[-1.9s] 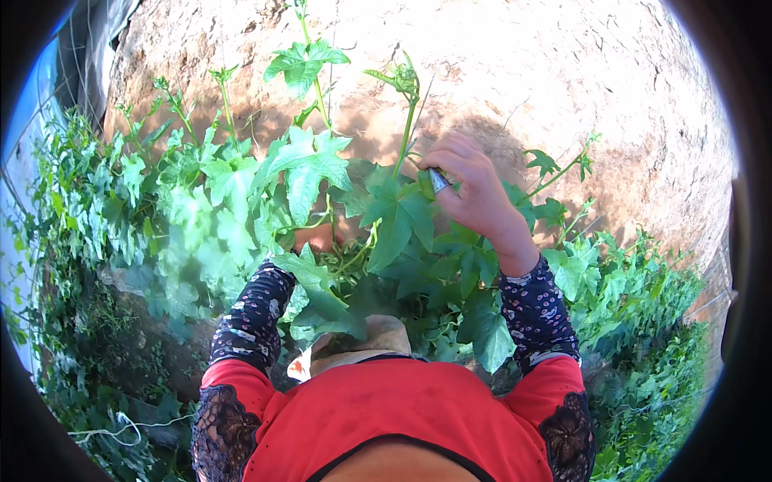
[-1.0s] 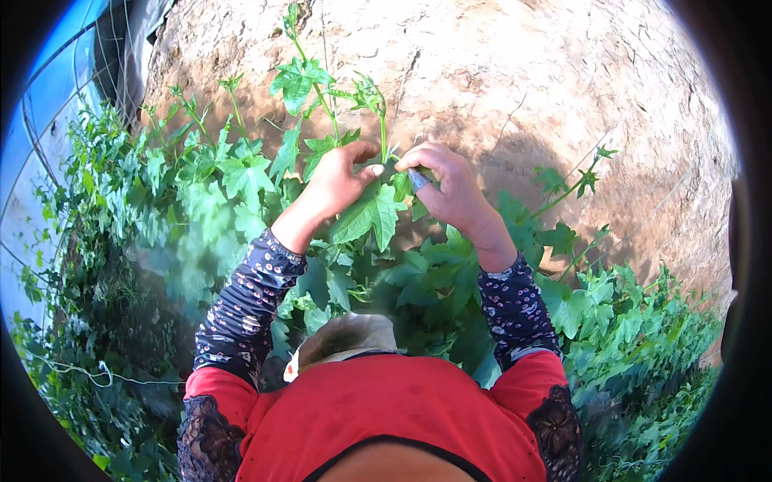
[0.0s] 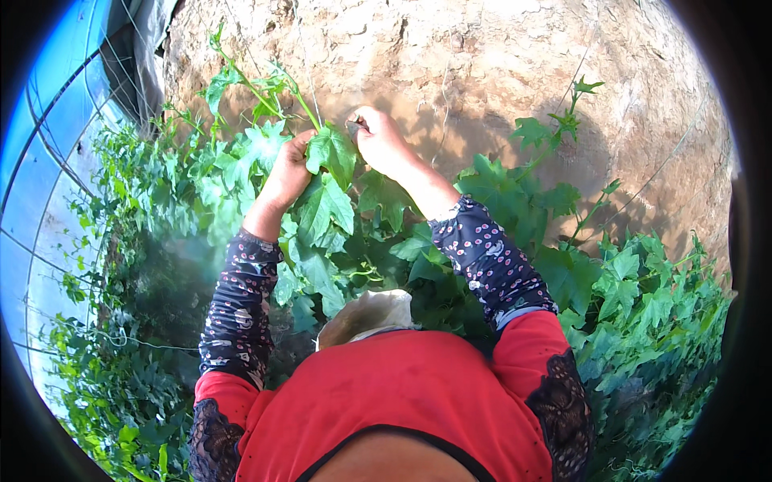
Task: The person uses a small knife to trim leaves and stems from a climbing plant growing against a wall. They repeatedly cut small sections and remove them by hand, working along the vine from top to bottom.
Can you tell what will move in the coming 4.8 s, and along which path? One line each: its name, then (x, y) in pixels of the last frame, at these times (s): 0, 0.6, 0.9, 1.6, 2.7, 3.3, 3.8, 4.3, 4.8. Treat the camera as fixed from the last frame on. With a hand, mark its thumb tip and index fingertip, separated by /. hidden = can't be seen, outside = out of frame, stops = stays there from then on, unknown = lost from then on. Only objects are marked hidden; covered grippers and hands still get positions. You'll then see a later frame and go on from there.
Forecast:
small metal thumb knife: (358, 124) (324, 194) (296, 95) (280, 71) (263, 85) (268, 48) (252, 52) (269, 47) (293, 122)
left hand: (329, 155)/(335, 143) (341, 160)/(340, 146) (264, 107)/(264, 103) (283, 80)/(274, 82) (265, 104)/(267, 94) (277, 102)/(277, 104) (280, 100)/(280, 101) (278, 100)/(278, 100) (264, 105)/(264, 97)
right hand: (355, 130)/(348, 127) (320, 195)/(306, 190) (288, 97)/(276, 94) (275, 69)/(267, 72) (261, 95)/(254, 92) (270, 46)/(259, 36) (264, 43)/(230, 44) (269, 36)/(251, 37) (293, 124)/(285, 111)

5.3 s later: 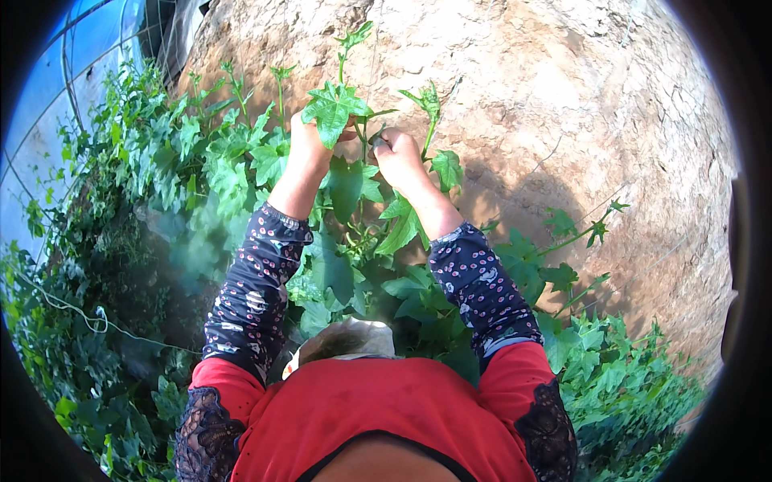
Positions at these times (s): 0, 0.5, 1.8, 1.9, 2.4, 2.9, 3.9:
small metal thumb knife: (379, 142) (381, 148) (306, 195) (312, 179) (332, 139) (304, 170) (303, 151)
left hand: (350, 111)/(348, 103) (369, 115)/(369, 107) (215, 340)/(209, 328) (185, 331)/(178, 320) (150, 261)/(150, 257) (272, 155)/(279, 149) (286, 155)/(289, 165)
right hand: (378, 144)/(374, 142) (385, 152)/(378, 138) (300, 191)/(296, 191) (307, 174)/(305, 169) (329, 139)/(331, 126) (305, 172)/(304, 159) (304, 150)/(306, 137)

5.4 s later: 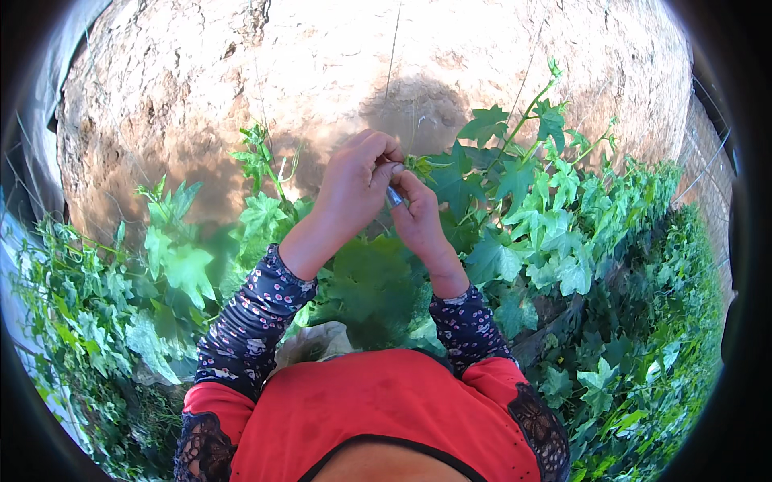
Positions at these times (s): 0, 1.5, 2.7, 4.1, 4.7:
small metal thumb knife: (393, 195) (407, 187) (292, 157) (310, 109) (220, 223)
green vine shoot tip: (255, 147) (255, 147) (264, 142) (249, 97) hidden
left hand: (391, 167)/(393, 157) (312, 259)/(320, 246) (284, 173)/(287, 170) (204, 244)/(198, 239) (207, 232)/(199, 228)
right hand: (388, 196)/(384, 182) (403, 188)/(397, 169) (299, 151)/(286, 144) (304, 116)/(290, 104) (219, 225)/(211, 219)

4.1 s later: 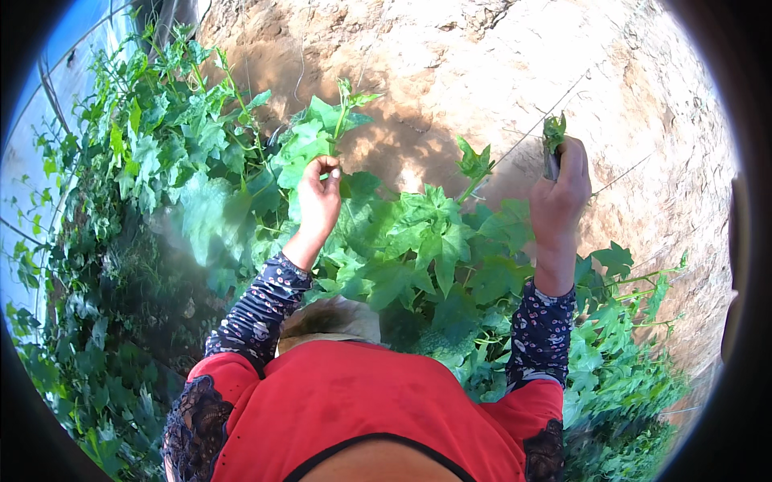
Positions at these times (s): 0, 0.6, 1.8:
small metal thumb knife: (551, 163) (364, 164) (389, 220)
left hand: (340, 171)/(338, 163) (345, 162)/(338, 153) (351, 190)/(355, 182)
right hand: (540, 161)/(543, 147) (363, 166)/(359, 155) (388, 213)/(383, 201)

